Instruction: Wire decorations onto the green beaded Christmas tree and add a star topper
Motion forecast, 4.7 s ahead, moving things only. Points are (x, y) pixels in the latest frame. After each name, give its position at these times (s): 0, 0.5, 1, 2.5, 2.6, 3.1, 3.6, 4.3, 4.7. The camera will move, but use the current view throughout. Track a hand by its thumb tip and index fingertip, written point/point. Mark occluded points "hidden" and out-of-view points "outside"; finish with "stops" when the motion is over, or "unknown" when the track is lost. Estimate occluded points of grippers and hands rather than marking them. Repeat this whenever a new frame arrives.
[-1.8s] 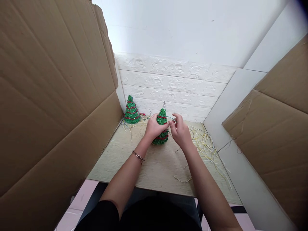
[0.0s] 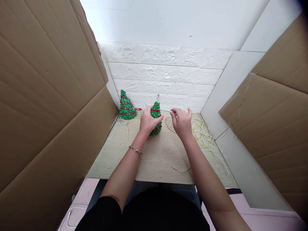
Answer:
green Christmas tree with red garland and star: (155, 120) (158, 121) (157, 121) (156, 120) (157, 120) (161, 121) (154, 119) (149, 116) (150, 115)
thin dark wire: (168, 116) (167, 114) (169, 113) (169, 114) (169, 114) (168, 116) (170, 129) (162, 132) (161, 129)
left hand: (162, 115)/(156, 108) (163, 117)/(160, 111) (163, 117)/(159, 109) (162, 117)/(157, 108) (163, 117)/(158, 109) (166, 118)/(163, 111) (153, 107)/(149, 107) (140, 104)/(141, 107) (142, 104)/(142, 106)
right hand: (172, 113)/(170, 112) (167, 114)/(165, 110) (173, 110)/(170, 111) (173, 111)/(172, 114) (172, 112)/(171, 115) (168, 114)/(166, 116) (177, 112)/(176, 120) (164, 118)/(173, 111) (171, 114)/(170, 115)

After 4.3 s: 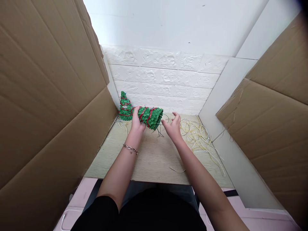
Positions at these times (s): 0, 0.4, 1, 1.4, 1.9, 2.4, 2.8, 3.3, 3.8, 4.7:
green Christmas tree with red garland and star: (148, 117) (149, 117) (148, 116) (147, 115) (147, 115) (147, 115) (149, 117) (150, 120) (151, 124) (153, 128)
thin dark wire: (160, 133) (160, 130) (161, 129) (160, 129) (160, 129) (161, 129) (165, 135) (167, 146) (162, 156) (154, 164)
thin pale yellow wire: hidden hidden hidden hidden (181, 123) (180, 121) (187, 119) (182, 121) (176, 121) (178, 119)
left hand: (140, 105)/(141, 108) (141, 105)/(142, 108) (139, 104)/(140, 107) (138, 104)/(139, 106) (135, 104)/(138, 106) (136, 105)/(138, 107) (138, 106)/(142, 108) (141, 106)/(145, 108) (147, 108)/(154, 110) (152, 113)/(160, 115)
right hand: (163, 120)/(172, 112) (169, 116)/(169, 117) (183, 110)/(173, 119) (191, 108)/(183, 114) (179, 122)/(180, 126) (176, 120)/(177, 124) (193, 108)/(193, 108) (187, 108)/(182, 113) (175, 119)/(173, 121) (181, 112)/(172, 114)

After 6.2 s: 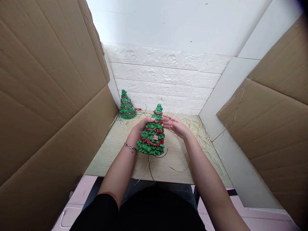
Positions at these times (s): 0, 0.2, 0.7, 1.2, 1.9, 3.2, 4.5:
green Christmas tree with red garland and star: (154, 134) (154, 134) (154, 132) (154, 134) (154, 135) (155, 135) (163, 122)
thin dark wire: (150, 169) (151, 168) (153, 167) (152, 169) (152, 170) (153, 172) (151, 137)
thin pale yellow wire: (172, 117) (178, 122) (175, 121) (177, 119) (178, 120) (181, 124) hidden
left hand: (154, 120)/(166, 119) (156, 121)/(169, 120) (156, 119)/(169, 118) (156, 120)/(167, 121) (157, 123)/(169, 123) (159, 124)/(168, 124) (166, 122)/(163, 108)
right hand: (166, 122)/(163, 117) (171, 120)/(164, 115) (172, 123)/(165, 114) (183, 109)/(181, 112) (180, 109)/(174, 113) (193, 110)/(190, 120) (169, 119)/(164, 115)

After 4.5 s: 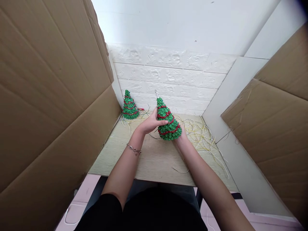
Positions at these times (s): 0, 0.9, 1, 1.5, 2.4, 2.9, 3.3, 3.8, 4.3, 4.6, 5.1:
green Christmas tree with red garland and star: (167, 123) (169, 121) (170, 120) (170, 120) (171, 124) (161, 118) (162, 118) (152, 115) (157, 114) (161, 116) (163, 117)
thin dark wire: (154, 137) (154, 144) (155, 143) (156, 144) (156, 150) (154, 142) stops
thin pale yellow wire: hidden hidden hidden hidden hidden hidden hidden (180, 119) (186, 120) (180, 117) (174, 120)
left hand: (169, 122)/(167, 108) (171, 122)/(169, 109) (173, 120)/(170, 110) (173, 118)/(168, 110) (170, 125)/(171, 114) (155, 109)/(160, 111) (155, 109)/(160, 110) (143, 104)/(154, 105) (159, 109)/(156, 108) (167, 117)/(159, 109) (169, 120)/(162, 109)

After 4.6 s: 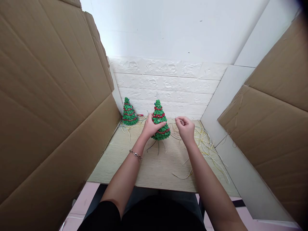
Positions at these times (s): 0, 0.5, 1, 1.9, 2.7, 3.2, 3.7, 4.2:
thin dark wire: (152, 146) (153, 146) (153, 145) (156, 144) (157, 145) (157, 143) stops
thin pale yellow wire: (178, 123) (172, 125) stops
left hand: (166, 123)/(158, 115) (168, 125)/(160, 115) (168, 127)/(161, 115) (165, 121)/(155, 112) (168, 125)/(159, 114) (161, 118)/(150, 112) (166, 124)/(158, 114) (164, 122)/(155, 113)
right hand: (176, 118)/(175, 120) (169, 124)/(169, 126) (169, 125)/(168, 126) (167, 124)/(169, 124) (171, 122)/(170, 124) (170, 122)/(171, 118) (170, 122)/(167, 123) (173, 120)/(172, 119)

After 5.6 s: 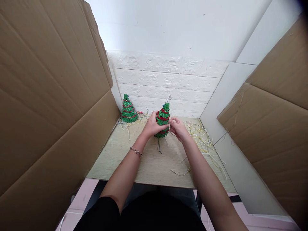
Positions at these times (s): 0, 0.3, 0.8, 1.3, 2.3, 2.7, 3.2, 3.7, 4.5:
green Christmas tree with red garland and star: (163, 122) (164, 121) (164, 119) (164, 118) (160, 116) (159, 118) (163, 120) stops
thin dark wire: (158, 145) (159, 151) (155, 147) (153, 141) (152, 133) (151, 134) (155, 138) (156, 138) hidden
left hand: (168, 126)/(161, 114) (168, 124)/(162, 113) (166, 120)/(160, 109) (164, 119)/(160, 110) (165, 121)/(157, 108) (162, 120)/(156, 110) (164, 121)/(157, 105) (166, 121)/(159, 106) (167, 123)/(158, 106)
right hand: (170, 118)/(172, 121) (175, 117)/(171, 120) (174, 119)/(166, 119) (178, 120)/(173, 119) (178, 120)/(173, 117) (177, 120)/(173, 119) (172, 119)/(166, 117) (175, 121)/(169, 118) (180, 121)/(174, 121)

